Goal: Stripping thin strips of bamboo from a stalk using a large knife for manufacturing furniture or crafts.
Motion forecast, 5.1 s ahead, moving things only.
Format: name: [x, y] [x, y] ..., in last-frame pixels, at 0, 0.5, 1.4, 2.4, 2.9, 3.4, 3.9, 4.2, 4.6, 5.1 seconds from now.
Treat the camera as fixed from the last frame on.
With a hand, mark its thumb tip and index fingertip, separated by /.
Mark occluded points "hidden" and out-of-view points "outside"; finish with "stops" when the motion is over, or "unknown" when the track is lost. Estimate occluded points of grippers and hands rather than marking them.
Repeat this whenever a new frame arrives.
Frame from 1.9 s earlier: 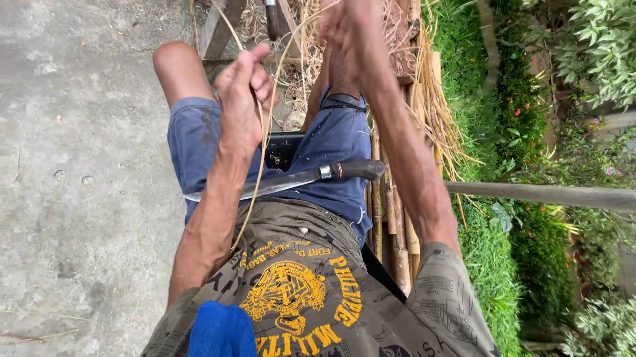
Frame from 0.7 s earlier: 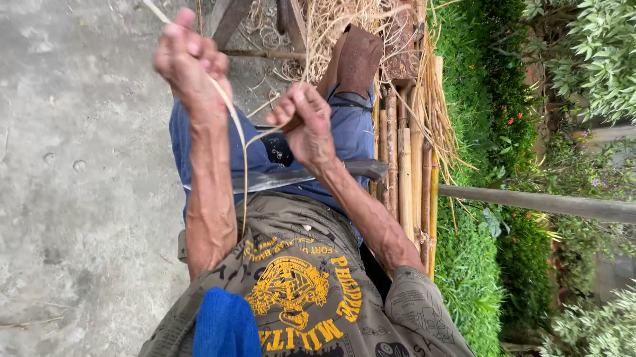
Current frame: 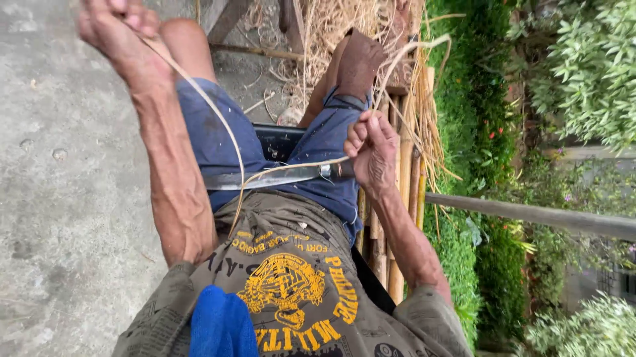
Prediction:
long flat bamboo strip: [174, 64] [309, 112] [265, 59] [209, 74] [117, 89] [135, 70] [222, 56] [266, 94] [235, 133] [219, 163]
thin bamboo sliver: [380, 94] [364, 62] [390, 76] [320, 153] [518, 126] hidden hidden hidden hidden hidden
left hand: outside/[116, 6] [299, 114]/[315, 117] [254, 48]/[269, 51] [199, 39]/[204, 36] [44, 25]/[59, 30] [86, 21]/[106, 28] [221, 45]/[216, 52] [311, 98]/[308, 98] [260, 88]/[269, 78] outside
right hand: [375, 119]/[365, 120] [384, 34]/[374, 35] [317, 86]/[308, 85] [337, 196]/[333, 215] outside [465, 11]/[463, 17] [397, 74]/[386, 82] [351, 116]/[332, 105] [416, 122]/[397, 132] [459, 135]/[444, 147]

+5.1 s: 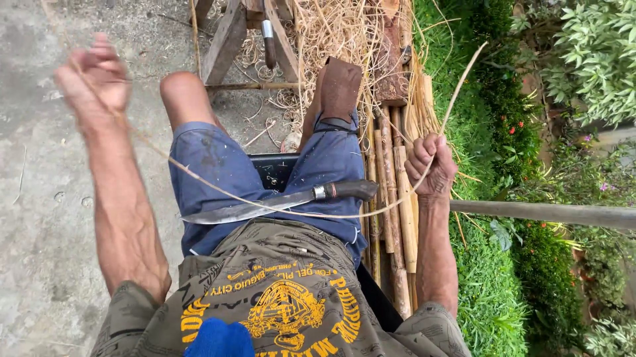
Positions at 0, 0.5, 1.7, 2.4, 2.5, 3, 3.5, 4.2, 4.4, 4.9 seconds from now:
long flat bamboo strip: [214, 188] [200, 205] [171, 165] [209, 169] [223, 171] [268, 158] [269, 171] [306, 161] stops
right hand: [446, 140]/[433, 153] [432, 100]/[418, 112] [229, 38]/[216, 46] [282, 92]/[277, 91] [273, 120]/[266, 118] [342, 88]/[329, 86] [346, 90]/[339, 86] [360, 109]/[350, 109] [371, 100]/[360, 102] [386, 54]/[373, 57]

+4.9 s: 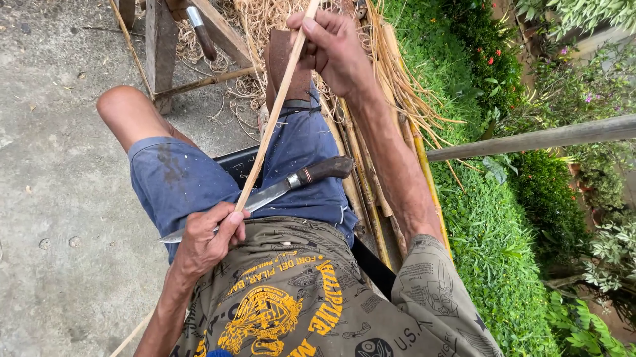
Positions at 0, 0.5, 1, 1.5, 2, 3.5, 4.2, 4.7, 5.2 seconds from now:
large knife with dark handle: [262, 197] [261, 203] [286, 192] [353, 146] [323, 115] [276, 76] [263, 67] [259, 76] [259, 77]
long flat bamboo strip: [260, 159] [260, 150] [265, 174] [254, 167] [246, 174] [257, 176] [257, 173] [249, 192] [254, 164]
left hand: [237, 214]/[247, 214] [253, 175]/[260, 183] [239, 243]/[247, 244] [234, 236]/[242, 236] [218, 250]/[224, 252] [282, 112]/[284, 126] [281, 98]/[283, 111] [264, 133]/[267, 142] [252, 174]/[253, 184]
right hand: [306, 23]/[294, 31] [306, 194]/[305, 168] [346, 203]/[340, 186] [353, 207]/[352, 213] [337, 176]/[350, 169] [310, 106]/[322, 101] [294, 91]/[310, 92] [286, 97]/[304, 97] [286, 97]/[304, 97]

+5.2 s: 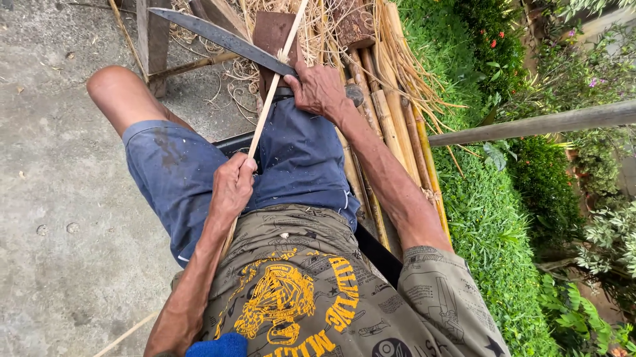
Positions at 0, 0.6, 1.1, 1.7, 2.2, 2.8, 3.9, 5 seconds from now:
large knife with dark handle: [258, 56] [262, 47] [269, 46] [275, 46] [262, 52] [260, 50] [262, 47] [359, 6]
long flat bamboo strip: [253, 149] [251, 165] [253, 176] [236, 173] [241, 169] [250, 157] [252, 158] [222, 161]
left hand: [251, 159]/[253, 169] [239, 210]/[242, 219] [229, 269]/[231, 270] [264, 119]/[268, 116] [271, 97]/[274, 112] [277, 84]/[276, 100] [249, 170]/[251, 186] [208, 207]/[216, 210]
right hand: [286, 78]/[305, 78] [294, 79]/[306, 79] [298, 77]/[307, 73] [301, 70]/[315, 65] [297, 73]/[310, 61] [298, 74]/[309, 66] [292, 73]/[306, 75] [342, 37]/[347, 35]

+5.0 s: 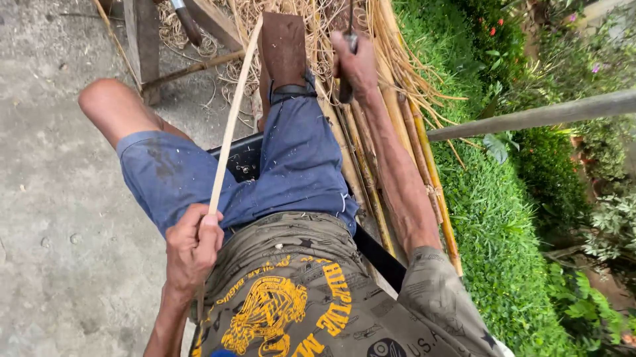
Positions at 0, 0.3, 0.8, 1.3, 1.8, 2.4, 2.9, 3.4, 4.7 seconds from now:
large knife with dark handle: [351, 12] [340, 29] [285, 41] [254, 58] [250, 54] [246, 54] [241, 49] [245, 56] [271, 41]
long flat bamboo strip: [220, 174] [180, 179] [242, 179] [254, 162] [256, 175] [260, 181] [262, 186] [259, 201] [243, 210]
left hand: [208, 220]/[215, 223] [183, 228]/[191, 233] [266, 101]/[265, 109] [278, 78]/[278, 94] [275, 95]/[277, 111] [278, 94]/[284, 107] [275, 109]/[277, 123] [272, 137]/[271, 152] [228, 276]/[233, 293]
right hand: [335, 43]/[340, 41] [322, 59]/[336, 73] [318, 69]/[320, 58] [312, 73]/[320, 62] [313, 66]/[311, 59] [311, 66]/[309, 57] [308, 66]/[305, 57] [303, 72]/[306, 61] [313, 67]/[318, 61]

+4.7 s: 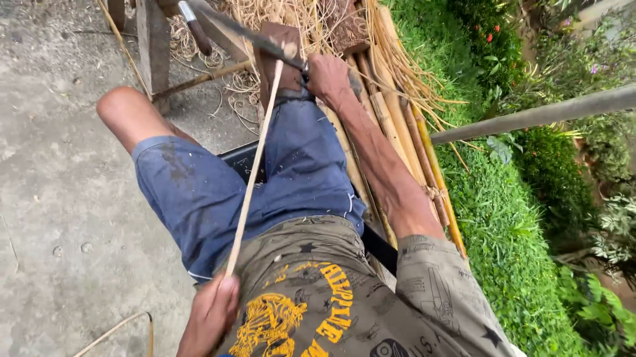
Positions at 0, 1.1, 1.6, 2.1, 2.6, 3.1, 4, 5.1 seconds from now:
large knife with dark handle: [270, 48] [341, 33] [385, 25] [389, 30] [343, 25] [331, 25] [254, 68] [315, 47]
long flat bamboo strip: [243, 213] [236, 203] [253, 171] [280, 128] [241, 188] [260, 141] [256, 173] [205, 159]
left hand: [229, 279]/[234, 296] [268, 139]/[280, 141] [252, 141]/[255, 146] [283, 127]/[276, 128] [212, 92]/[224, 103] [263, 139]/[259, 148] [278, 91]/[280, 108] [212, 169]/[215, 176]
right hand: [312, 73]/[317, 67] [298, 64]/[294, 72] [347, 33]/[347, 45] [351, 37]/[351, 48] [314, 45]/[321, 61] [317, 32]/[323, 38] [311, 82]/[314, 70] [326, 86]/[325, 87]

